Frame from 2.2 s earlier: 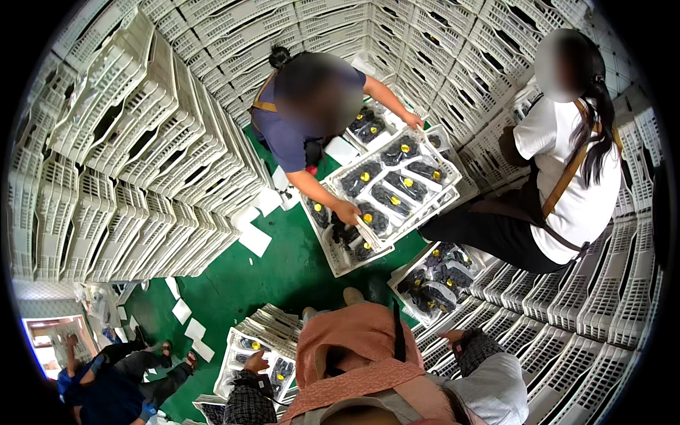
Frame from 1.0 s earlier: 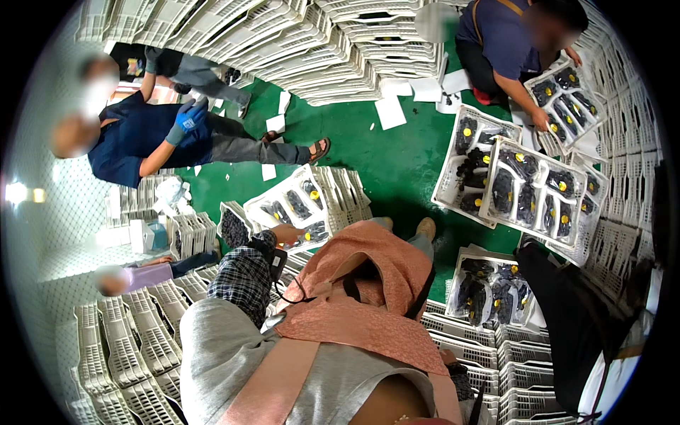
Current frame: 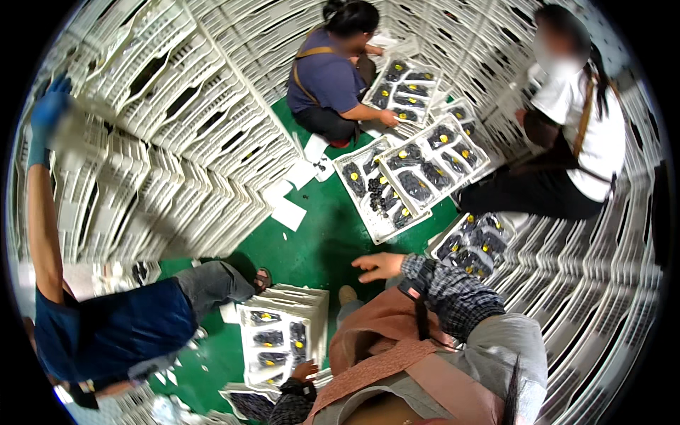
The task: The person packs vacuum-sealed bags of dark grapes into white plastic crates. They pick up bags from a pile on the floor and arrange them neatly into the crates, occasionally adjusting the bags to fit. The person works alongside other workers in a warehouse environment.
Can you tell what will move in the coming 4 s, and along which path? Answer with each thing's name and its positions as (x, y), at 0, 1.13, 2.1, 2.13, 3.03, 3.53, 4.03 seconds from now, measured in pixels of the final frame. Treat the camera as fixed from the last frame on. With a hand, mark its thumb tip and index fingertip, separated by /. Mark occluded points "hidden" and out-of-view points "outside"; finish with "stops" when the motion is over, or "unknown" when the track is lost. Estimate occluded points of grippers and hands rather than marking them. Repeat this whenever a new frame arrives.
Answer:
white plastic crate with foam sheets: hidden (422, 21) (431, 128) (430, 132) (405, 261) (393, 272) (406, 266)
left hand: (313, 363)/(316, 364) (392, 155)/(391, 153) (403, 161)/(403, 149) (401, 171)/(402, 158) (353, 317)/(353, 305) (342, 308)/(344, 297) (361, 295)/(361, 282)
right hand: (364, 281)/(356, 263) (426, 299)/(426, 294) (494, 148)/(517, 142) (495, 156)/(514, 149) (414, 318)/(416, 315) (485, 296)/(506, 288) (478, 267)/(485, 250)

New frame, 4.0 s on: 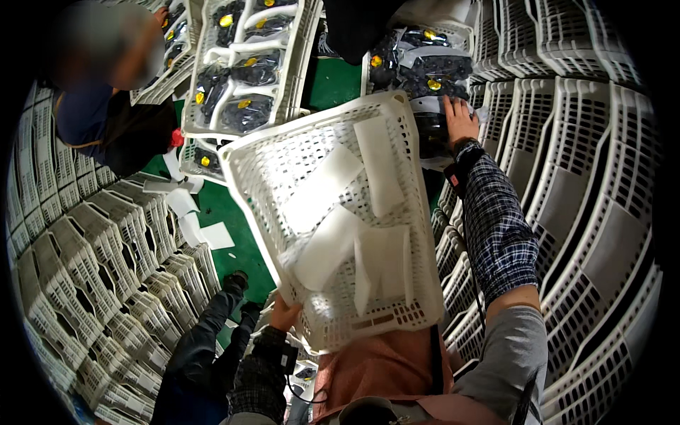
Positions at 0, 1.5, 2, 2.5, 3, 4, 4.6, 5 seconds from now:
white plastic crate with foam sheets: (335, 218) (352, 228) (348, 230) (325, 238) (327, 237) (350, 224) (359, 215) (364, 216)
long bag of dark grapes: (433, 130) (343, 178) (331, 166) (365, 147) stops
bag of dark grapes: hidden (427, 143) (427, 143) (427, 143) (409, 145) (349, 198) (367, 190) (367, 190)
bag of dark grapes: (438, 64) (438, 64) (438, 64) (438, 64) (438, 64) (438, 64) (434, 68) (426, 74)
left hand: (298, 306)/(292, 287) (305, 298)/(303, 278) (299, 308)/(297, 287) (292, 322)/(282, 303) (300, 325)/(288, 307) (303, 291)/(300, 271) (302, 275)/(301, 253) (303, 280)/(302, 260)
right hand: (455, 128)/(446, 96) (362, 189)/(347, 158) (347, 183)/(337, 156) (424, 172)/(430, 136) (422, 167)/(425, 142) (367, 213)/(361, 185) (446, 81)/(439, 48) (439, 84)/(432, 50)

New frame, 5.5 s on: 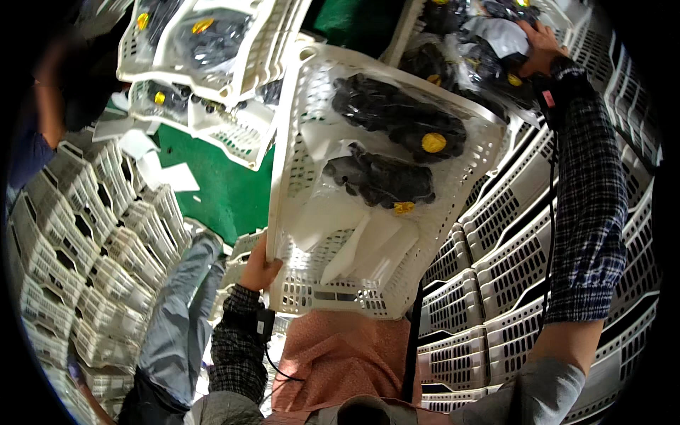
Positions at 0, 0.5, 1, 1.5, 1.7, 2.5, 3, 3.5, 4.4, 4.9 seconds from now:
white plastic crate with foam sheets: (372, 181) (365, 189) (371, 178) (358, 185) (360, 181) (364, 182) (370, 177) (369, 176) (342, 173) (349, 178)
bag of dark grapes: (510, 40) (555, 52) (324, 250) (305, 238) stops
bag of dark grapes: (497, 76) (497, 76) (497, 76) (497, 76) (503, 67) (549, 133) (383, 248) (370, 210) (344, 238) (344, 238)
bag of dark grapes: (484, 107) (484, 107) (484, 107) (484, 107) (484, 107) (484, 107) (484, 107) (484, 107) (472, 95) (559, 185)
left hand: (277, 263)/(276, 231) (283, 257)/(278, 217) (266, 217)/(279, 208) (289, 236)/(281, 213) (284, 230)/(279, 213) (283, 222)/(282, 204) (283, 218)/(282, 201) (284, 219)/(283, 200) (268, 224)/(265, 213) (275, 217)/(274, 210)
right hand: (528, 69)/(518, 18) (562, 83)/(573, 55) (340, 259)/(337, 234) (350, 216)/(372, 188) (523, 89)/(544, 58) (532, 164)/(555, 131) (385, 257)/(394, 238) (377, 223)/(387, 193) (470, 105)/(476, 72) (541, 188)/(570, 165)

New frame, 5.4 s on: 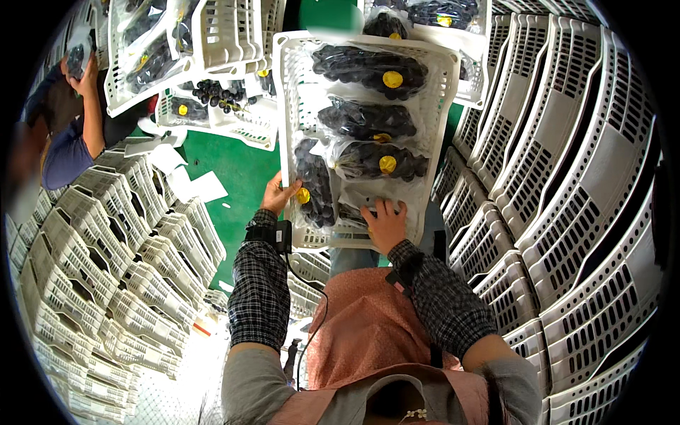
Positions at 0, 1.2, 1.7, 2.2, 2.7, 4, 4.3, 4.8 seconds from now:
white plastic crate with foam sheets: (363, 138) (326, 165) (339, 146) (327, 145) (328, 140) (336, 135) (348, 136) (434, 111)
bag of dark grapes: (372, 210) (363, 228) stops
left hand: (300, 183)/(298, 173) (269, 226)/(263, 212) (271, 209)/(270, 202) (276, 211)/(267, 206) (280, 218)/(277, 209) (287, 209)/(281, 194) (298, 207)/(293, 190) (327, 190)/(327, 164)
right hand: (375, 219)/(367, 208) (379, 164)/(388, 160) (396, 152)/(403, 147) (419, 104)/(422, 100) (416, 44)/(415, 35) (399, 156)/(412, 152) (418, 139)/(429, 151) (498, 128)/(508, 146)

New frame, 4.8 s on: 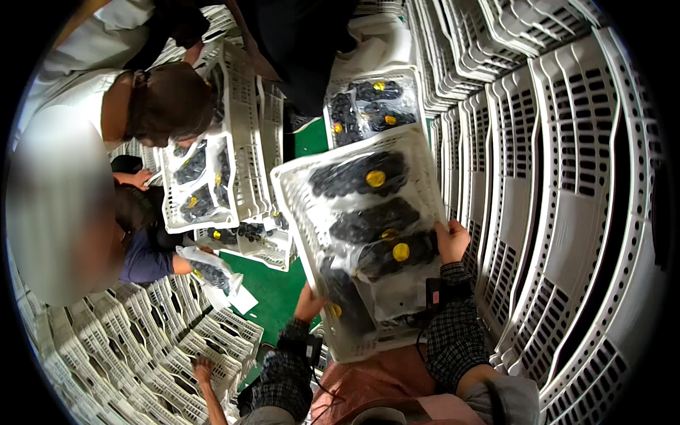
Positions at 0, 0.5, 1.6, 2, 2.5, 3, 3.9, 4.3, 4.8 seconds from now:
white plastic crate with foam sheets: (367, 236) (362, 194) (331, 238) (340, 249) (374, 211) (384, 184) (365, 203) stops
white plastic crate of bagged grapes: (374, 106) (374, 106) (371, 138) (379, 155) (379, 155) (379, 155) (379, 155) hidden hidden
bag of dark grapes: (210, 272) (210, 272) (210, 272) (210, 272) (210, 272) (210, 272) (209, 294) (258, 295) (359, 280)
left hand: (325, 295)/(323, 277) (312, 241)/(314, 224) (277, 269)/(282, 261) (281, 279)/(285, 269) (303, 241)/(310, 227) (321, 207)/(300, 185) (220, 304)/(240, 281) (259, 305)/(286, 282) (331, 252)/(362, 244)
right hand: (439, 223)/(450, 233) (425, 197)/(430, 207) (407, 231)/(415, 224) (387, 275)/(391, 279) (430, 247)/(427, 251) (436, 202)/(448, 204) (247, 318)/(226, 283) (292, 329)/(286, 291) (376, 310)/(396, 265)

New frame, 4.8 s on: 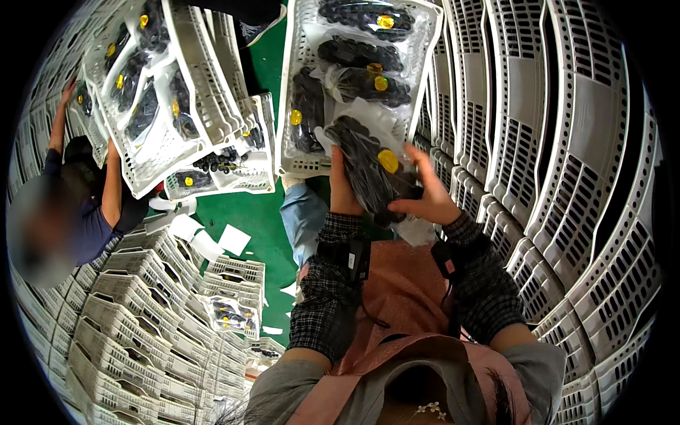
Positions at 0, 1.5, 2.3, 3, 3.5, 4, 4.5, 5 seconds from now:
bag of dark grapes: (374, 170) (354, 171) hidden hidden (153, 416) (303, 331) (295, 349) (259, 225)
left hand: (326, 150)/(357, 136) (307, 167)/(337, 142) unknown
right hand: (396, 204)/(407, 149) (383, 202)/(388, 180) unknown

